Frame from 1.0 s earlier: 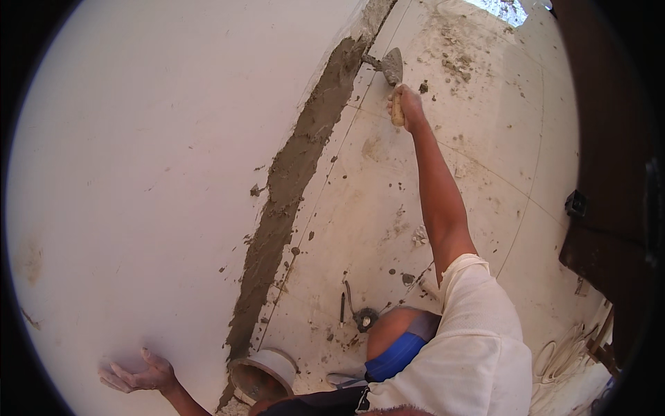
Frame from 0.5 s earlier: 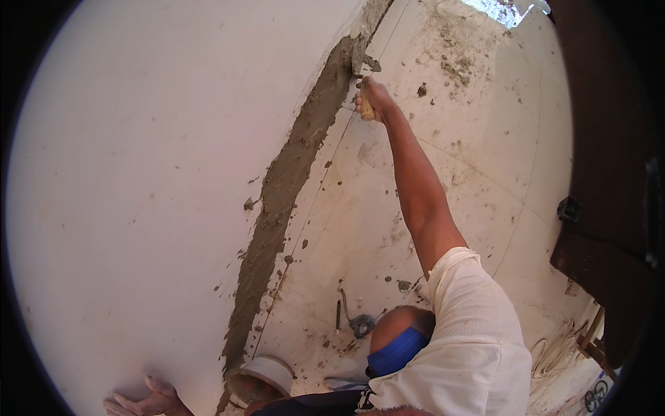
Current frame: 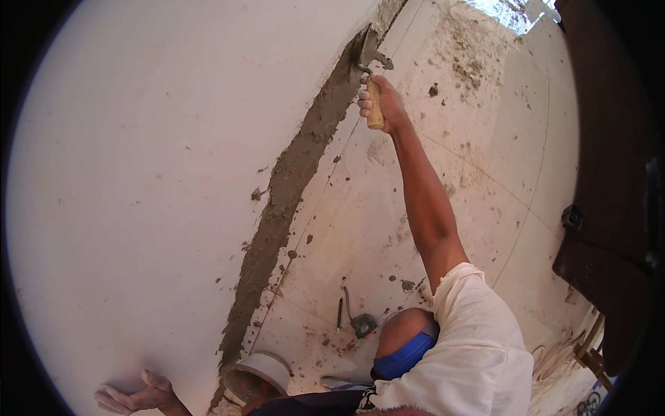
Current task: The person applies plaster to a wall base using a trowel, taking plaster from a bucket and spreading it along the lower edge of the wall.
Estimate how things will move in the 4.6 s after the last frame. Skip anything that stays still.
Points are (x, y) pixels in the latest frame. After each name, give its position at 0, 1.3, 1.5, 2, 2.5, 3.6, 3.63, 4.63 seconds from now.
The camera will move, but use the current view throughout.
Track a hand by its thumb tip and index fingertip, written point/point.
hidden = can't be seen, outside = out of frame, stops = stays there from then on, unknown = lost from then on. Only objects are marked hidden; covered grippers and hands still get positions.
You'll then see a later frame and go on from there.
wooden-handled trowel: (370, 77) (390, 72) (391, 76) (360, 93) (367, 75) (279, 364) (275, 370) (262, 382)
left hand: (137, 368)/(106, 389) (135, 364)/(101, 382) (137, 365)/(102, 382) (138, 358)/(100, 379) (139, 359)/(103, 382) (255, 413)/outside (259, 414)/outside outside
right hand: (374, 75)/(364, 82) (394, 67)/(384, 75) (397, 73)/(386, 80) (364, 91)/(352, 102) (371, 71)/(359, 81) (294, 379)/(291, 366) (287, 382)/(284, 369) (290, 365)/(289, 352)

